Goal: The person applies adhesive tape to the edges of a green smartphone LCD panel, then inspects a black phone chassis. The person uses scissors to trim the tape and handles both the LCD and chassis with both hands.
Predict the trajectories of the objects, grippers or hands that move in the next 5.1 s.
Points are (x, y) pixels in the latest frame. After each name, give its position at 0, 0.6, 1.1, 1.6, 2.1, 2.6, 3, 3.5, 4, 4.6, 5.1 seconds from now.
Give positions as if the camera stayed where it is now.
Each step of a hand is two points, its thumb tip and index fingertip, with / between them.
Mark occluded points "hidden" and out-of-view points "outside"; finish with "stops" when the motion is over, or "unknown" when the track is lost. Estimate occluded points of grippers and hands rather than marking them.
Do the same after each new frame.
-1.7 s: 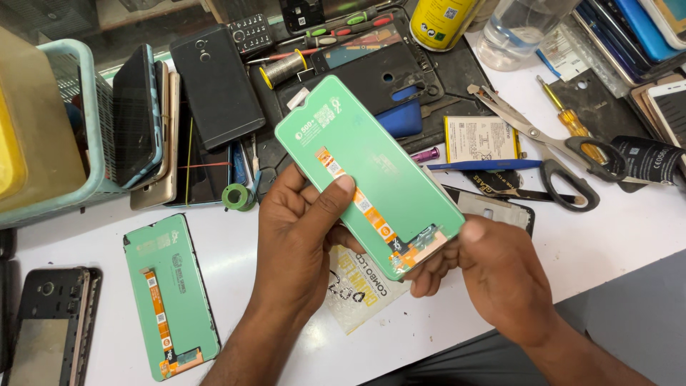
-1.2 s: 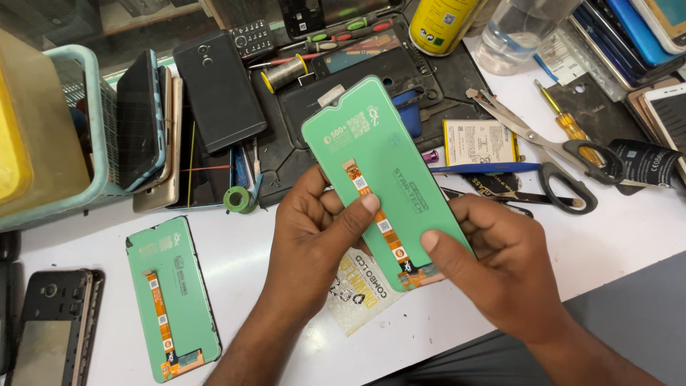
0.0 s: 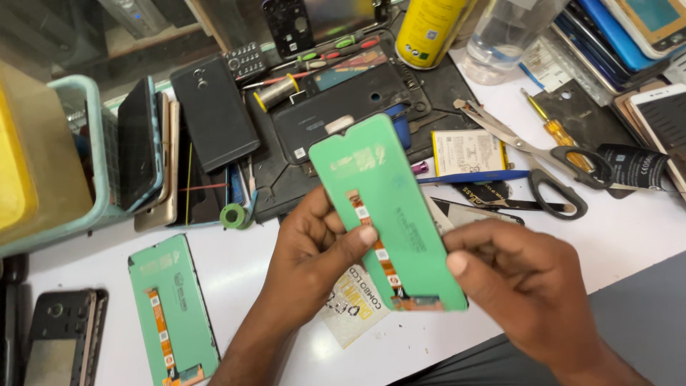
green-backed LCD panel with black Crown film: (388, 214) (408, 221) (409, 221) (409, 215) (406, 226) (413, 235) (439, 200) (443, 201) (381, 277) (376, 275) (379, 271)
left hand: (370, 231)/(375, 192) (371, 254)/(385, 214) (364, 248)/(381, 221) (348, 229)/(370, 216) (346, 221)/(362, 220) (355, 228)/(371, 218) (322, 209)/(331, 183) (258, 178)/(258, 177) (253, 176)/(251, 174) (263, 178)/(258, 173) (258, 170)/(260, 177)
right hand: (460, 264)/(443, 253) (454, 232)/(430, 233) (450, 238)/(427, 234) (456, 244)/(437, 231) (480, 253)/(421, 225) (486, 281)/(393, 234) (504, 264)/(416, 204) (468, 269)/(457, 176) (429, 295)/(385, 234) (421, 297)/(376, 237) (443, 193)/(452, 197)

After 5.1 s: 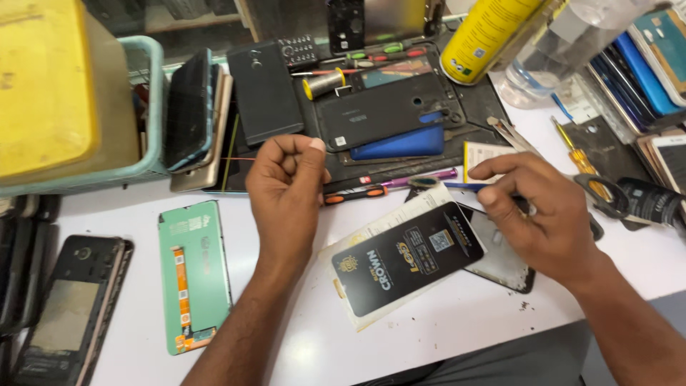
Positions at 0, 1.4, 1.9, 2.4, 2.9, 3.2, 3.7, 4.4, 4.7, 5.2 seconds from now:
green-backed LCD panel with black Crown film: (407, 258) (340, 281) (297, 273) (305, 271) (295, 273) stops
white Combo LCD paper sleeve: (391, 223) (360, 228) (324, 220) (337, 220) (288, 232) stops
black and silver phone chassis: (488, 244) (478, 239) (459, 243) (454, 245) (454, 245) (454, 245) (462, 239) (461, 278) (450, 291) (448, 296)
blue toothbrush: (463, 186) (463, 186) (463, 186) (478, 187) (499, 135) (503, 139) stops
left hand: (318, 143)/(316, 150) (359, 324)/(337, 221) (309, 316)/(283, 225) (344, 288)/(328, 208) (336, 236)/(333, 206) (331, 235)/(327, 216) (370, 238)/(356, 211) (435, 255)/(442, 246) (426, 261)/(439, 246) (428, 261)/(445, 239)
right hand: (481, 192)/(487, 199) (495, 287)/(500, 213) (480, 291)/(479, 215) (501, 195)/(504, 175) (519, 156)/(526, 144) (502, 203)/(514, 161) (466, 274)/(490, 204) (512, 219)/(485, 200) (498, 234)/(482, 217) (494, 240)/(479, 222)

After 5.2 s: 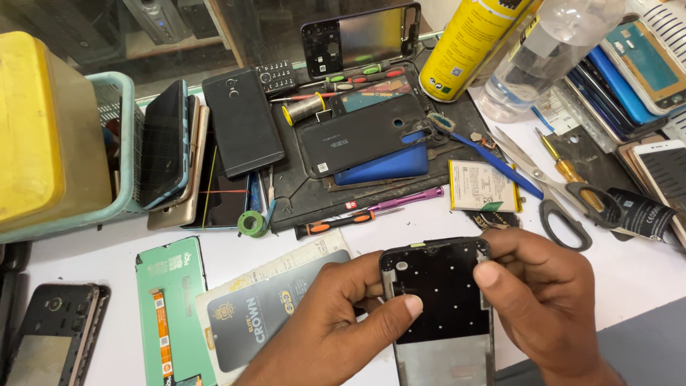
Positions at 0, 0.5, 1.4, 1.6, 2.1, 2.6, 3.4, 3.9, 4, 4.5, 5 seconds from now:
black and silver phone chassis: (442, 332) (442, 352) (437, 359) (442, 363) (442, 361) (441, 360) (442, 353) (445, 355) (445, 357) (427, 343) (344, 315)
left hand: (416, 303)/(433, 274) (422, 317)/(434, 313) (417, 320)/(426, 324) (419, 322)/(430, 328) (422, 324)/(437, 322) (420, 323)/(430, 324) (425, 323)/(431, 321) (428, 322)/(435, 323) (427, 322)/(436, 323) (400, 275)/(430, 282) (357, 264)/(386, 305)
right hand: (485, 269)/(468, 249) (463, 267)/(451, 249) (453, 265)/(451, 257) (471, 259)/(453, 251) (461, 276)/(444, 259) (461, 281)/(444, 261) (451, 276)/(442, 268) (452, 279)/(445, 269) (460, 285)/(445, 265) (507, 270)/(453, 219) (414, 267)/(386, 237)

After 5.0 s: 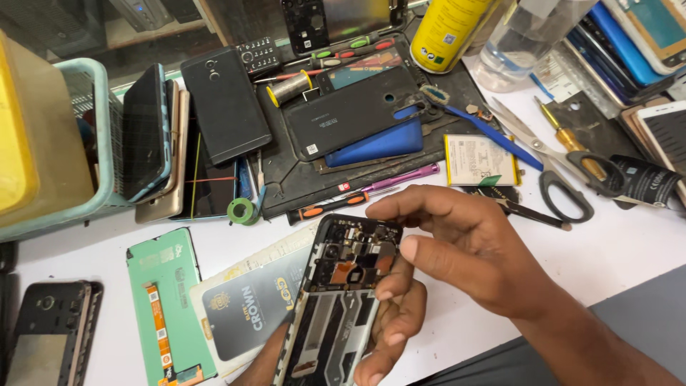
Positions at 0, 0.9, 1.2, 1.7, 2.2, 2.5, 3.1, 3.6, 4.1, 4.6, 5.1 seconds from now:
black and silver phone chassis: (338, 300) (347, 306) (346, 304) (352, 313) (359, 316) (362, 314) (394, 283) (401, 286) (391, 256) (403, 224) (412, 212)
left hand: (348, 248)/(380, 289) (374, 278)/(393, 307) (380, 286)/(394, 302) (393, 253)/(402, 308) (381, 252)/(404, 310) (389, 252)/(399, 302) (352, 225)/(378, 225) (360, 231)/(373, 252) (332, 210)/(358, 222) (325, 214)/(377, 216) (352, 239)/(381, 238)
right hand: (409, 247)/(378, 218) (397, 245)/(385, 238) (395, 244)/(384, 236) (416, 255)/(395, 241) (423, 259)/(399, 242) (421, 251)/(398, 225) (462, 222)/(427, 229) (456, 221)/(431, 231) (452, 262)/(422, 260) (474, 247)/(439, 237) (489, 240)/(448, 230)

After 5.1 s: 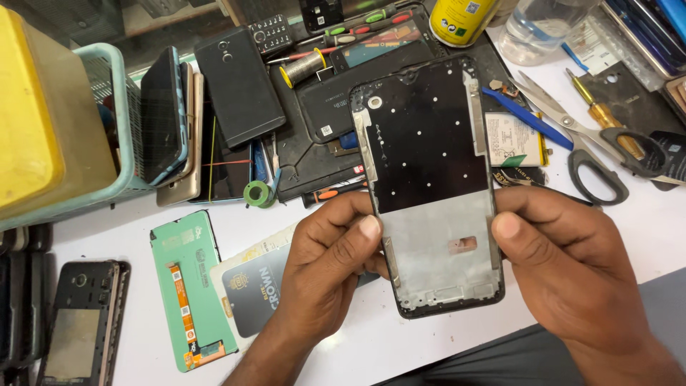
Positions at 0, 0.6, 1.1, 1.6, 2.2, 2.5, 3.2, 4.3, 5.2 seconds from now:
black and silver phone chassis: (429, 193) (439, 199) (456, 197) (451, 214) (452, 226) (458, 212) (462, 225) (439, 247) (459, 242)
left hand: (367, 221)/(396, 220) (369, 223)/(390, 217) (395, 244)/(406, 207) (399, 238)/(399, 223) (388, 224)/(399, 230) (403, 242)/(407, 224) (379, 229)/(400, 234) (395, 235)/(393, 246) (405, 233)/(413, 227)
right hand: (511, 222)/(467, 212) (523, 220)/(476, 209) (537, 230)/(492, 214) (519, 262)/(508, 243) (510, 281)/(505, 256) (523, 256)/(509, 241) (496, 267)/(476, 240) (498, 337)/(424, 258) (534, 314)/(440, 246)

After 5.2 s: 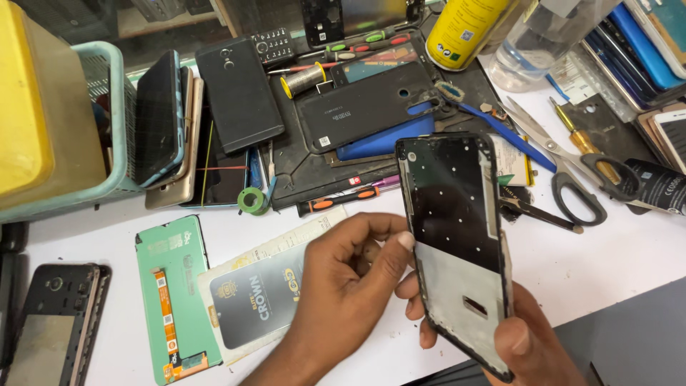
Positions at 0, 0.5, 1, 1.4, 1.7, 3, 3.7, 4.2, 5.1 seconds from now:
black and silver phone chassis: (456, 254) (439, 259) (445, 252) (429, 262) (430, 261) (430, 271) (416, 278) (419, 282) (413, 281)
left hand: (405, 243)/(411, 238) (386, 231)/(392, 261) (394, 239)/(401, 245) (387, 239)/(393, 255) (381, 246)/(392, 253) (385, 245)/(390, 251) (353, 227)/(372, 221) (353, 219)/(370, 224) (364, 235)/(372, 227)
right hand: (530, 324)/(434, 259) (503, 336)/(409, 272) (506, 311)/(419, 260) (489, 329)/(404, 282) (487, 321)/(404, 279) (489, 341)/(417, 275) (480, 344)/(407, 286) stops

